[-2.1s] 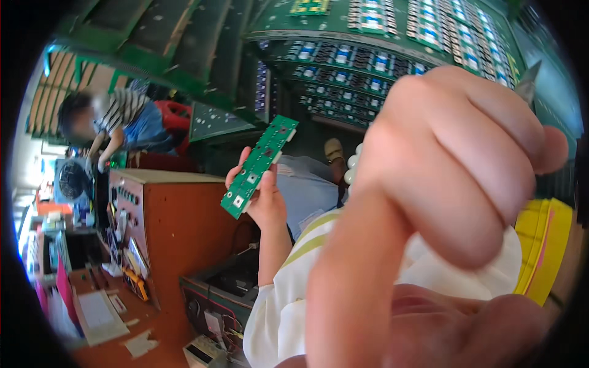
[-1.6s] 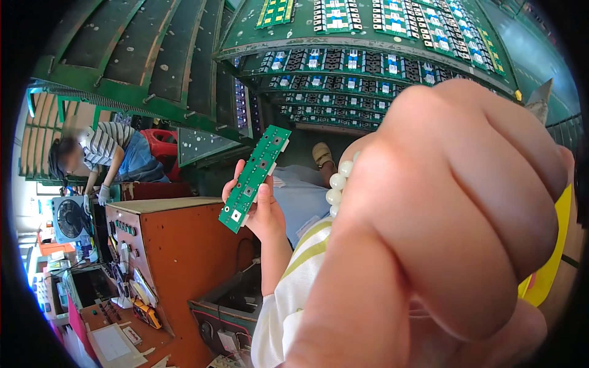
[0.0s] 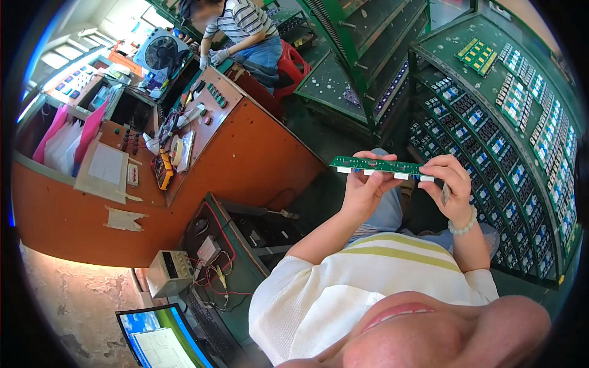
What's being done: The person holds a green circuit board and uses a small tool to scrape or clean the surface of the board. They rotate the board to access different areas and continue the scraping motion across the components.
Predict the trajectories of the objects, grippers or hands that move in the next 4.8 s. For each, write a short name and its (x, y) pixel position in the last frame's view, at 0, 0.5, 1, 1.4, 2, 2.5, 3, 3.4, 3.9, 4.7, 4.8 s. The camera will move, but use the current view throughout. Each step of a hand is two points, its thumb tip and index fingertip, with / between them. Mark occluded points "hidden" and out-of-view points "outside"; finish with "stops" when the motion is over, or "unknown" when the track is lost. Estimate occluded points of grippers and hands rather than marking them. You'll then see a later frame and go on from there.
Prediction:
long green circuit board: (382, 167) (397, 152) (390, 146) (387, 156) (392, 157) (390, 155) (390, 156) (389, 158) (390, 158) (385, 154) (384, 154)
small blade with taped handle: (445, 193) (467, 157) (465, 139) (460, 142) (467, 159) (464, 154) (469, 156) (472, 158) (474, 159) (462, 177) (460, 178)
left hand: (378, 171)/(376, 154) (386, 158)/(382, 143) (389, 155)/(384, 123) (397, 178)/(375, 127) (400, 176)/(384, 130) (397, 173)/(383, 130) (400, 177)/(382, 131) (408, 181)/(388, 132) (406, 181)/(387, 133) (393, 173)/(372, 130) (392, 173)/(371, 131)
right hand: (422, 183)/(427, 169) (440, 150)/(435, 155) (442, 137)/(431, 143) (438, 146)/(426, 147) (439, 156)/(431, 147) (435, 153)/(429, 146) (439, 154)/(430, 148) (445, 154)/(435, 144) (446, 155)/(436, 144) (433, 174)/(423, 171) (432, 175)/(422, 173)

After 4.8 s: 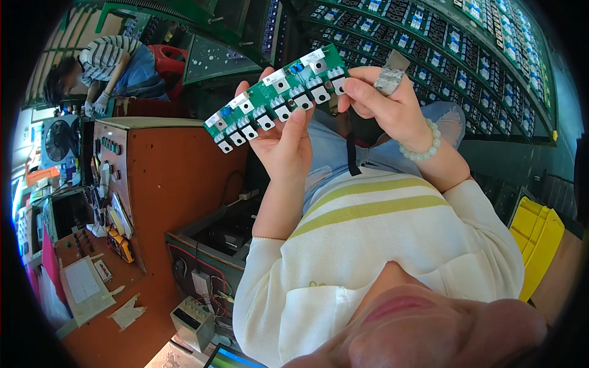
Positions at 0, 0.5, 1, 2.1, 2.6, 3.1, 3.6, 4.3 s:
long green circuit board: (275, 97) (277, 98) (276, 96) (283, 100) (284, 107) (284, 107) (290, 104) (289, 105)
small blade with taped handle: (391, 74) (387, 84) (373, 100) (350, 85) (351, 93) stops
left hand: (299, 112)/(246, 81) (302, 114)/(244, 85) (308, 109)/(248, 84) (316, 105)/(269, 84) (318, 111)/(270, 91) (316, 113)/(272, 91) (321, 110)/(279, 89) (319, 111)/(276, 89)
right hand: (350, 88)/(337, 91) (337, 101)/(338, 59) (343, 99)/(338, 59) (328, 96)/(324, 48) (326, 101)/(320, 52) (323, 106)/(319, 60) stops

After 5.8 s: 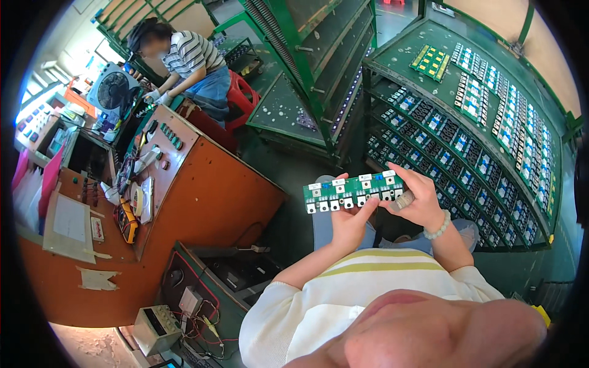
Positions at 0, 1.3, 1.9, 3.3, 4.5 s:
long green circuit board: (354, 191) (355, 182) (374, 189) (396, 196) (402, 201)
small blade with taped handle: (404, 200) (403, 188) (424, 204) (443, 183) (435, 202)
left hand: (374, 201)/(348, 174) (371, 192)/(345, 168) (394, 200)/(368, 169) (399, 184)/(394, 167) (403, 187)/(404, 173)
right hand: (384, 204)/(392, 165) (384, 196)/(392, 155) (404, 202)/(421, 166) (420, 182)/(419, 167) (425, 182)/(422, 172)

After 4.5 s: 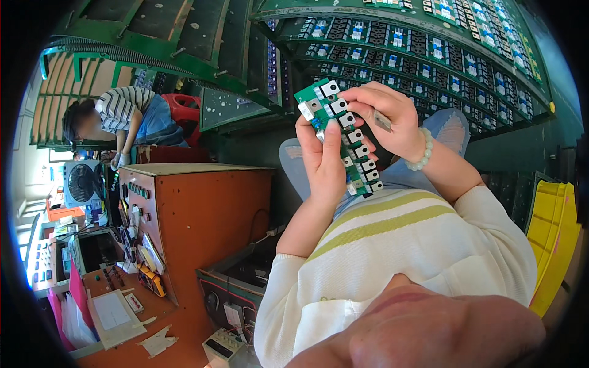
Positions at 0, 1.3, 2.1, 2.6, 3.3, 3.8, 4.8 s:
long green circuit board: (341, 138) (344, 145) (330, 135) (328, 140) (325, 141) (314, 141) (310, 138)
small blade with taped handle: (382, 121) (380, 107) (387, 119) (383, 126) (376, 112) (362, 107) (351, 108)
left hand: (333, 123)/(328, 107) (337, 124)/(335, 112) (319, 119)/(314, 105) (320, 125)/(310, 109) (315, 126)/(305, 111) (308, 132)/(292, 118) unknown
right hand: (358, 104)/(346, 95) (354, 98)/(341, 82) (354, 118)/(338, 106) (347, 124)/(337, 111) (341, 121)/(333, 105) (331, 126)/(329, 122) (324, 132)/(326, 126)

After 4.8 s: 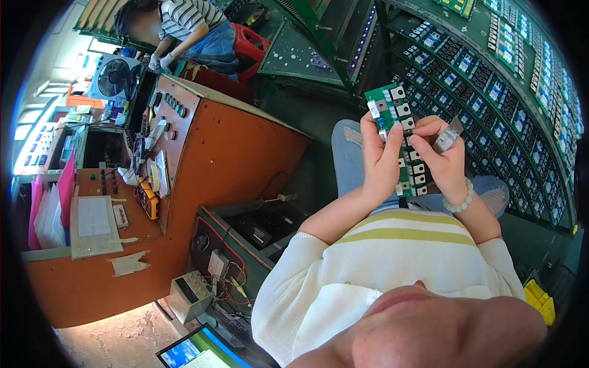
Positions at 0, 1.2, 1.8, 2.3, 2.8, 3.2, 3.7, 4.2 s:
long green circuit board: (399, 140) (399, 142) (399, 142) (399, 143) (414, 131) (420, 125) (406, 125) (404, 128)
small blade with taped handle: (448, 136) (446, 135) (448, 133) (447, 137) (465, 127) (473, 120) (474, 127) (465, 141)
right hand: (414, 142)/(418, 137) (413, 139)/(415, 136) (414, 138)/(417, 136) (415, 141)/(419, 138) (432, 129)/(432, 129) (440, 123)/(438, 121) (445, 130)/(433, 122) (433, 143)/(425, 133)

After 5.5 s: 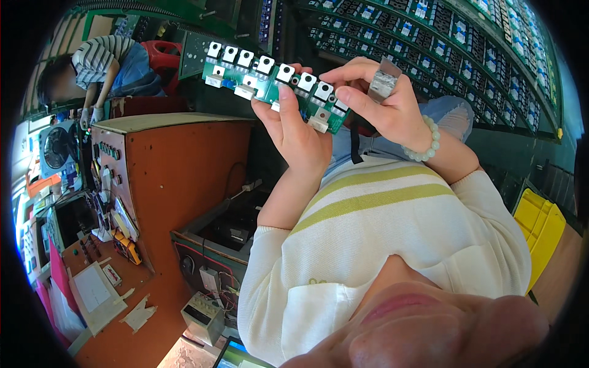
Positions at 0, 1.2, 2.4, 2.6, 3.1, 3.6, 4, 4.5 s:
long green circuit board: (276, 86) (282, 93) (284, 96) (289, 89) (304, 88) stops
small blade with taped handle: (385, 80) (390, 92) (384, 104) (392, 72) (363, 61) (346, 74) stops
left hand: (280, 88)/(272, 70) (302, 93)/(287, 77) (304, 98)/(289, 88) (296, 91)/(295, 85) (307, 91)/(306, 82) (313, 95)/(307, 80) stops
right hand: (343, 93)/(329, 79) (334, 116)/(333, 86) (338, 114)/(323, 83) (347, 98)/(335, 69) (376, 71)/(362, 71) (346, 82)/(353, 78) (347, 81)/(357, 79) (346, 84)/(360, 81)

